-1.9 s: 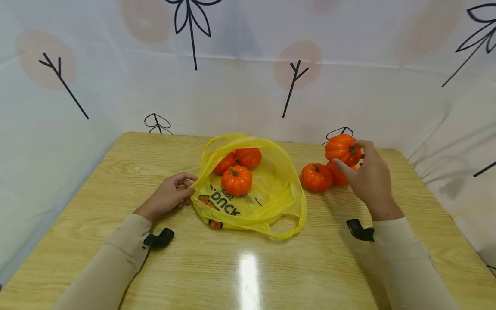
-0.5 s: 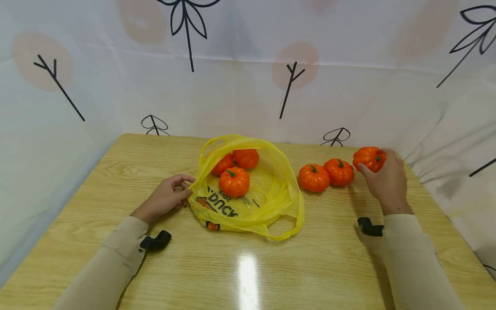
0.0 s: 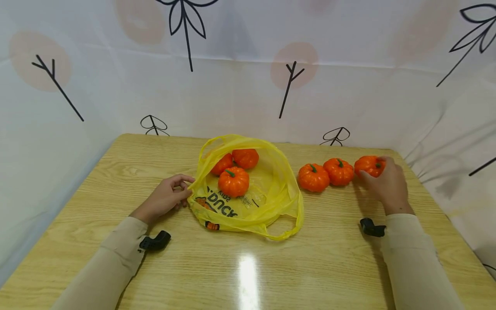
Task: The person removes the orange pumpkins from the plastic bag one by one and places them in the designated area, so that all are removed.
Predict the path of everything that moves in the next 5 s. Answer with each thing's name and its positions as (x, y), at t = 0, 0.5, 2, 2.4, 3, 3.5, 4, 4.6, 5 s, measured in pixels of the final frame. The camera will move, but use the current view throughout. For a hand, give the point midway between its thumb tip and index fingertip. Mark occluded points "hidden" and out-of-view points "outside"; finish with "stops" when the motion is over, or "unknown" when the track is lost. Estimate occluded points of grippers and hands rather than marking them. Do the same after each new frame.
right hand: (379, 164) (376, 168) (372, 155) (359, 151) (338, 152) (325, 152) (311, 153) (285, 152) (260, 153)

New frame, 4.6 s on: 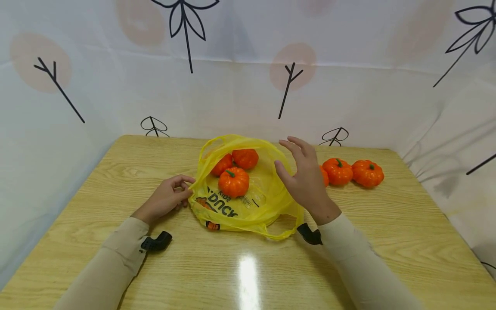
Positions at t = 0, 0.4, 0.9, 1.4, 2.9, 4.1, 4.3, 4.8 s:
small orange pumpkin: (233, 183) (233, 183) (233, 183) (231, 183) (236, 184) (269, 192) (280, 190) (303, 190)
yellow plastic bag: (247, 189) (248, 189) (245, 197) (243, 198) (246, 197) (246, 190) stops
right hand: (285, 152) (260, 153) (236, 177) (236, 184) (240, 186) (276, 196) (288, 195) (312, 192)

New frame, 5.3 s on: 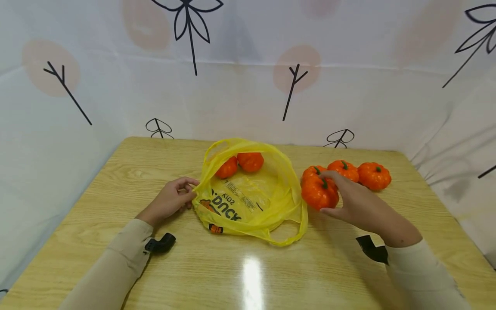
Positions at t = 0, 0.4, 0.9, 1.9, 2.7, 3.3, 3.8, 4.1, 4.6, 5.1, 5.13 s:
left hand: (205, 190) (205, 190) (205, 190) (206, 190) (206, 188) (211, 169) (224, 163) (220, 151) (215, 146) stops
right hand: (329, 196) (330, 199) (329, 198) (333, 198) (327, 189) (297, 179) (276, 181) (268, 179) (256, 163) (237, 162) (236, 162)

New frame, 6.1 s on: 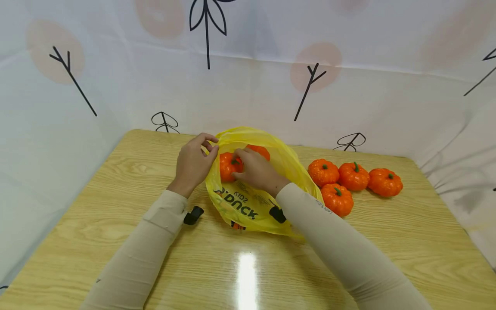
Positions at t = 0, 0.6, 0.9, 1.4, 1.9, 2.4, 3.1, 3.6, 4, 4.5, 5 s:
small orange pumpkin: (230, 167) (229, 169) (232, 170) (236, 175) (252, 179) (287, 184) (336, 187) (349, 185) (361, 185) (371, 188) (374, 198)
yellow plastic bag: (253, 192) (251, 195) (252, 195) (255, 194) (256, 196) (259, 185) stops
right hand: (238, 168) (236, 173) (239, 173) (247, 178) (262, 182) (297, 187) (349, 191) (360, 190) (374, 188) (383, 188) (383, 196)

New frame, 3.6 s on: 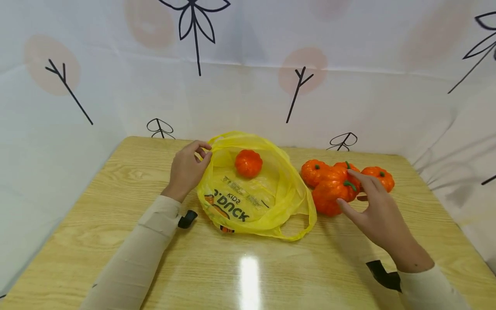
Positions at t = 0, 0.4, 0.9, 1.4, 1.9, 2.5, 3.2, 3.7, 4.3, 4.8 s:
small orange pumpkin: (339, 184) (351, 183) (360, 187) (364, 196) (363, 200) stops
right hand: (350, 188) (363, 186) (373, 186) (374, 194) (374, 198) (373, 198) (356, 185) (318, 185) (278, 183) (259, 180)

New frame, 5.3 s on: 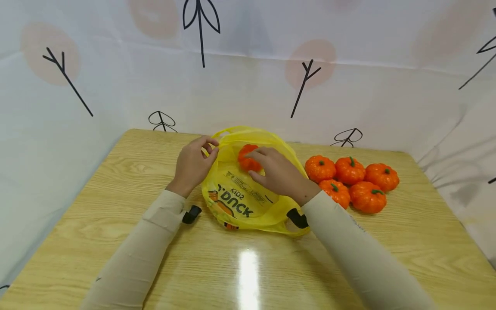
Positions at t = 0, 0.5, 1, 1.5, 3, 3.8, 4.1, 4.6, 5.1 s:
small orange pumpkin: (250, 158) (249, 158) (249, 158) (248, 158) (253, 172) (273, 191) (285, 195) (303, 205) (313, 211)
right hand: (253, 167) (255, 158) (253, 158) (252, 159) (256, 173) (275, 192) (288, 198) (307, 206) (321, 213)

